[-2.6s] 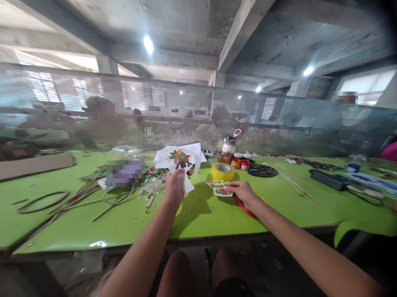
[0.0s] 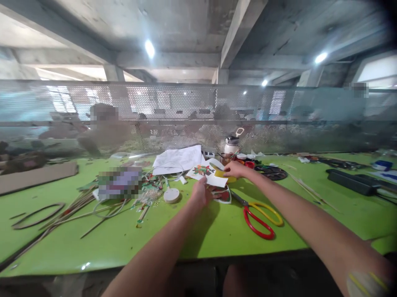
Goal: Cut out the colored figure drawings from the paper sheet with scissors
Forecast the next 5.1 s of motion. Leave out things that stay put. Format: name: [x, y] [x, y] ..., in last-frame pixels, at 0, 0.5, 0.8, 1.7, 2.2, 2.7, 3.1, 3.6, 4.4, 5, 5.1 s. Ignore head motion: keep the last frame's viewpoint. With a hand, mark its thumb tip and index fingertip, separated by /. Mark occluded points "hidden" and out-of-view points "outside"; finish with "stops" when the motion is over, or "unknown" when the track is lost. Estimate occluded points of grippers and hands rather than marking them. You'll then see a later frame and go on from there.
red and yellow scissors: [254, 214] [254, 214] [252, 214] [250, 246] [247, 279] [255, 290] outside outside outside outside outside
paper sheet with colored tree drawing: [203, 173] [196, 169] [184, 161] [201, 183] [202, 205] [212, 241] [225, 253] [236, 280] [214, 213] [235, 236] [235, 234]
left hand: [207, 178]/[212, 176] [197, 175]/[200, 172] [188, 175]/[189, 166] [197, 186]/[199, 184] [200, 211]/[199, 206] [209, 252]/[212, 247] [220, 266]/[222, 259] [231, 295]/[237, 281] [210, 216]/[214, 218] [227, 235]/[230, 239] [227, 235]/[230, 240]
right hand: [224, 175]/[224, 173] [230, 178]/[229, 175] [252, 211]/[250, 205] unknown

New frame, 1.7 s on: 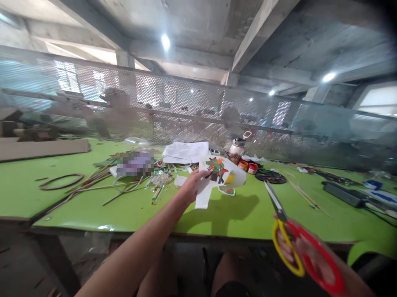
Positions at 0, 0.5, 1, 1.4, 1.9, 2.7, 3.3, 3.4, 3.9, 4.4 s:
red and yellow scissors: [255, 229] [254, 249] [262, 255] [275, 273] [284, 281] [278, 280] [266, 275] stops
paper sheet with colored tree drawing: [215, 172] [219, 188] [226, 216] [237, 228] [245, 250] [226, 197] [245, 217] [245, 215] [243, 213] [247, 217]
left hand: [213, 173]/[213, 172] [217, 192]/[215, 189] [225, 224]/[226, 222] [234, 235]/[234, 232] [241, 258]/[245, 252] [223, 199]/[225, 202] [238, 215]/[239, 220] [239, 214]/[240, 220] [238, 213]/[240, 217] [240, 216]/[244, 219]

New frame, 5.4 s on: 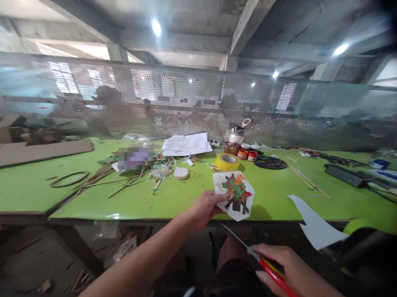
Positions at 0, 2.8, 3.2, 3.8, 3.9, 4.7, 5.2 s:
red and yellow scissors: [261, 262] [292, 211] [254, 187] [243, 159] [242, 159] [239, 164] [238, 165]
paper sheet with colored tree drawing: [235, 195] hidden [179, 216] [226, 169] [224, 169] [223, 176] [221, 174]
right hand: [261, 273]/[247, 256] [281, 209]/[280, 197] [249, 180]/[238, 177] [232, 160]/[231, 150] [232, 161]/[231, 151] [228, 164]/[229, 157] [227, 167]/[228, 158]

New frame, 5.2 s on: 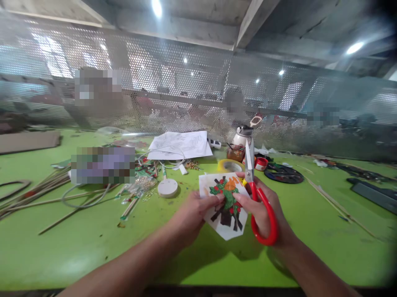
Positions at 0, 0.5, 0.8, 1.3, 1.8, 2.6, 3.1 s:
red and yellow scissors: [254, 191] [246, 198] [238, 204] [234, 209] [232, 211] [229, 213] [228, 213]
paper sheet with colored tree drawing: [226, 204] [205, 176] [194, 166] [194, 165] [193, 164] [189, 162] [188, 162]
left hand: [228, 198]/[229, 197] [207, 177]/[207, 175] [192, 166]/[194, 166] [191, 166]/[193, 170] [196, 167]/[199, 171] [201, 172]/[197, 171] [201, 172]/[197, 170]
right hand: [235, 193]/[237, 176] [237, 191]/[228, 181] [236, 201]/[221, 190] [231, 211]/[219, 199] [230, 214]/[217, 201] [224, 217]/[214, 203] [223, 214]/[213, 202]

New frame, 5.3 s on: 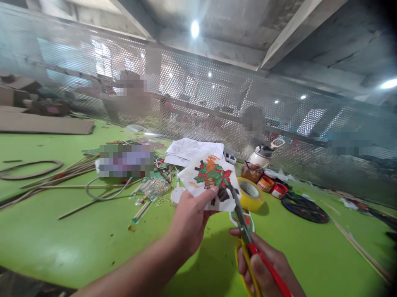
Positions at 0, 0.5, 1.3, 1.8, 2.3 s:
left hand: [221, 185]/[213, 174] [221, 186]/[213, 175] [225, 191]/[221, 186] stops

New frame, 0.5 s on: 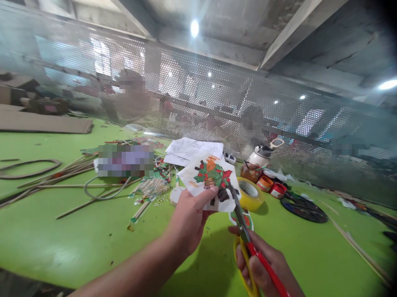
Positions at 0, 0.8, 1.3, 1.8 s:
left hand: [220, 186]/[212, 174] [224, 190]/[220, 186] stops

